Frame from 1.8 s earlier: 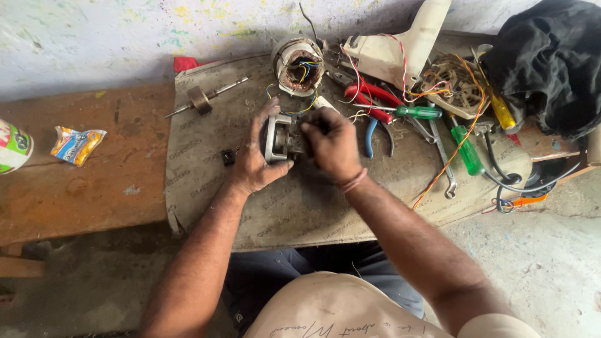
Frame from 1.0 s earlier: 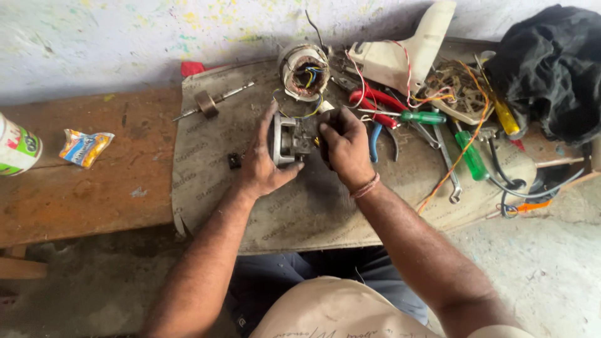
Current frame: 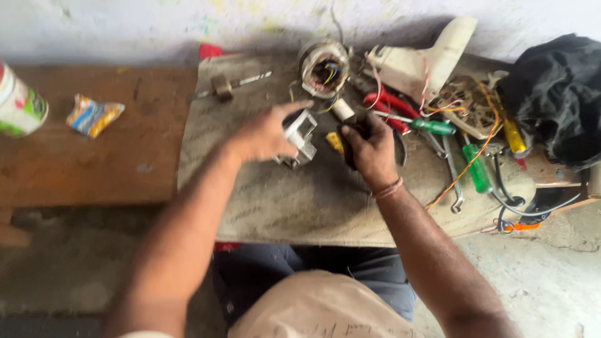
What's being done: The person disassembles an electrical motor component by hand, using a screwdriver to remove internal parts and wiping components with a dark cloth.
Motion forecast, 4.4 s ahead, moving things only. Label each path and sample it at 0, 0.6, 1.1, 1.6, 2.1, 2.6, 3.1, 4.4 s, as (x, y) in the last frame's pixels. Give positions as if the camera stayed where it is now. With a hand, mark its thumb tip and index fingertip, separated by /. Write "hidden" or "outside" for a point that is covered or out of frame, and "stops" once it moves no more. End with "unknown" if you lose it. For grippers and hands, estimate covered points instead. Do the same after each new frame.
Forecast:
silver metal motor end housing: (299, 138) (292, 141) (289, 144) (288, 144) (287, 146) (293, 137) stops
small dark abrasive cloth: (349, 141) (329, 121) (319, 119) (316, 112) (317, 112) (337, 143) (313, 126) (311, 128)
left hand: (290, 154)/(307, 104) (292, 104)/(299, 112) (300, 115)/(302, 115) (298, 116)/(302, 113) (298, 117)/(303, 110) (293, 114)/(299, 101) (294, 121)/(302, 105) (295, 121)/(303, 104)
right hand: (343, 129)/(347, 130) (323, 118)/(329, 120) (311, 120)/(321, 121) (306, 116)/(316, 115) (309, 120)/(320, 117) (333, 125)/(337, 129) (307, 129)/(317, 128) (305, 128)/(311, 121)

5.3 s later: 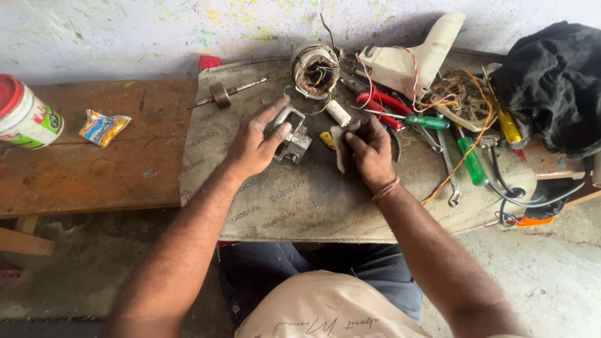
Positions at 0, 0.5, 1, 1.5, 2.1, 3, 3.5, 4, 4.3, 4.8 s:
small dark abrasive cloth: (340, 146) (340, 153) (344, 147) (331, 147) (348, 146) (316, 135) (313, 135) (310, 137) (339, 140) (305, 126)
left hand: (288, 126)/(285, 98) (350, 166)/(334, 136) (341, 163)/(335, 160) (323, 153)/(315, 142) (295, 129)/(286, 119) (294, 127)/(303, 108) (293, 129)/(303, 108) (291, 130)/(300, 108) (289, 127)/(300, 106) (286, 113)/(300, 109)
right hand: (348, 135)/(353, 129) (348, 141)/(351, 139) (371, 128)/(354, 136) (340, 147)/(337, 140) (353, 142)/(350, 137) (313, 139)/(309, 133) (313, 142)/(309, 134) (311, 147)/(303, 137) (339, 133)/(331, 131) (307, 145)/(297, 129)

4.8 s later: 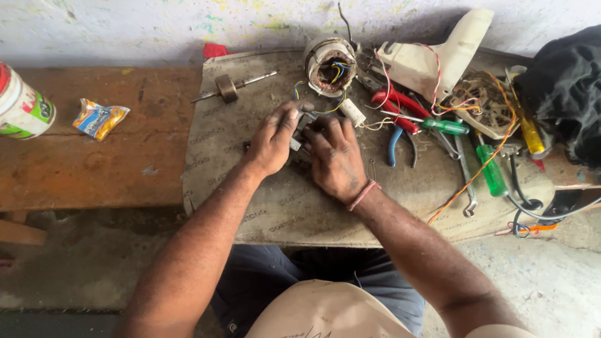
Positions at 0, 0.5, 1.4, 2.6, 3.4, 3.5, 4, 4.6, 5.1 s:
small dark abrasive cloth: (315, 128) (313, 141) (307, 145) (311, 177) (307, 156) (306, 155) (314, 151) (346, 156) (317, 153)
left hand: (295, 112)/(310, 107) (286, 110)/(307, 108) (281, 110)/(303, 111) (284, 103)/(303, 107) (287, 107)/(305, 110) (287, 108)/(305, 111) (288, 107)/(306, 110) (290, 106)/(305, 109) (288, 111)/(304, 108)
right hand: (315, 147)/(306, 131) (317, 159)/(305, 137) (319, 158)/(305, 137) (310, 187)/(307, 182) (312, 172)/(306, 145) (315, 169)/(306, 149) (320, 160)/(309, 147) (347, 139)/(341, 144) (309, 164)/(319, 146)

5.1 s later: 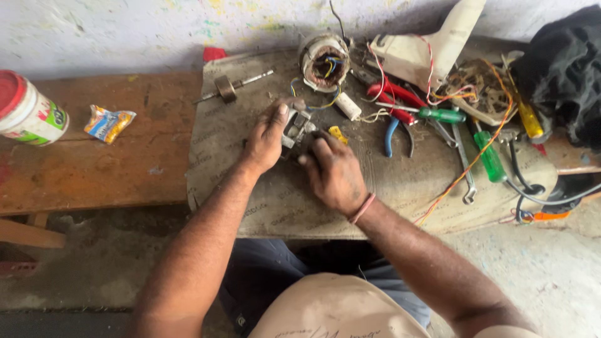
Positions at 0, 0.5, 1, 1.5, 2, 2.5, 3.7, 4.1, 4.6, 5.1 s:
silver metal motor end housing: (297, 132) (298, 126) (295, 131) (295, 131) (299, 124) (298, 120) (296, 121) (296, 121) (304, 134) (308, 130)
small dark abrasive cloth: (310, 146) (351, 127) (319, 132) (317, 123) (358, 107) (341, 149) stops
slim green-handled screwdriver: (431, 113) (431, 113) (431, 113) (431, 113) (431, 113) (457, 114) (385, 117) (389, 139) (395, 142) (400, 146)
left hand: (282, 107)/(299, 104) (300, 125)/(290, 102) (298, 126)/(289, 106) (297, 127)/(289, 108) (292, 120)/(285, 99) (307, 142)/(282, 83) (306, 139)/(295, 90) (308, 143)/(296, 92) (320, 162)/(313, 104) (326, 155)/(319, 102)
right hand: (305, 158)/(314, 140) (351, 113)/(353, 115) (316, 125)/(327, 129) (313, 121)/(323, 120) (360, 104)/(365, 106) (408, 112)/(408, 100) (329, 148)/(326, 115) (331, 148)/(328, 128) (350, 129)/(342, 118) (339, 145)/(340, 128)

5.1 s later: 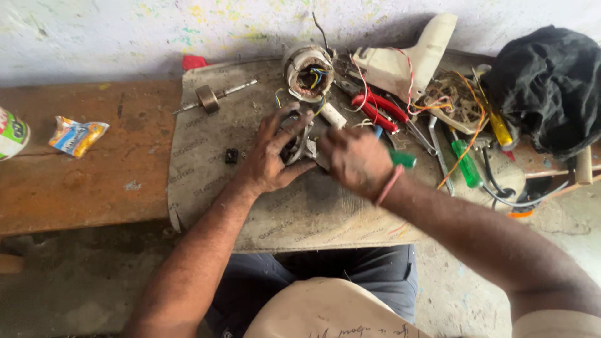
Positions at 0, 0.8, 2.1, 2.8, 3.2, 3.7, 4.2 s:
silver metal motor end housing: (299, 141) (295, 129) (312, 130) (313, 128) (313, 125) (311, 127) (301, 126)
slim green-handled screwdriver: (391, 157) (409, 174) (388, 161) (395, 160) (405, 157) (417, 153) (429, 150)
left hand: (317, 166)/(309, 113) (303, 146)/(285, 93) (322, 121)/(308, 89) (320, 122)/(307, 87) (318, 121)/(308, 88) (314, 121)/(300, 86) (313, 150)/(293, 93)
right hand: (329, 155)/(330, 139) (358, 165)/(354, 148) (330, 149)/(331, 133) (332, 150)/(335, 136) (325, 147)/(323, 131) (391, 135)/(390, 125) (338, 180)/(339, 160)

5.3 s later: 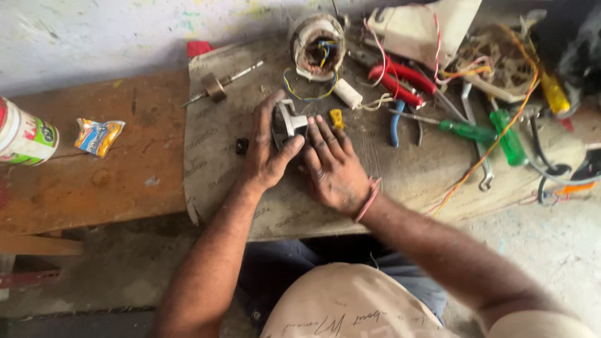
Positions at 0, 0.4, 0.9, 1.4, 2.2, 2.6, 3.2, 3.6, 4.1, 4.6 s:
silver metal motor end housing: (288, 125) (293, 135) (291, 135) (289, 133) (292, 145) (292, 143) (288, 145) (288, 150) (288, 150) (293, 142)
small dark abrasive cloth: (306, 150) (330, 157) (308, 129) (308, 116) (331, 132) (340, 143) (304, 139) (301, 146) (303, 124) (324, 133)
left hand: (297, 144)/(274, 99) (297, 147)/(275, 99) (294, 162)/(281, 108) (291, 150)/(280, 102) (302, 164)/(286, 121) (304, 162)/(284, 119) (299, 159)/(283, 117) (295, 161)/(279, 117) (298, 159)/(281, 116) (299, 157)/(281, 115)
right hand: (303, 172)/(304, 148) (336, 159)/(331, 148) (308, 167)/(308, 117) (308, 177)/(306, 118) (320, 136)/(326, 121) (336, 128)/(337, 121) (301, 133)/(316, 134) (301, 134)/(306, 132) (301, 114)/(309, 111) (318, 129)/(326, 132)

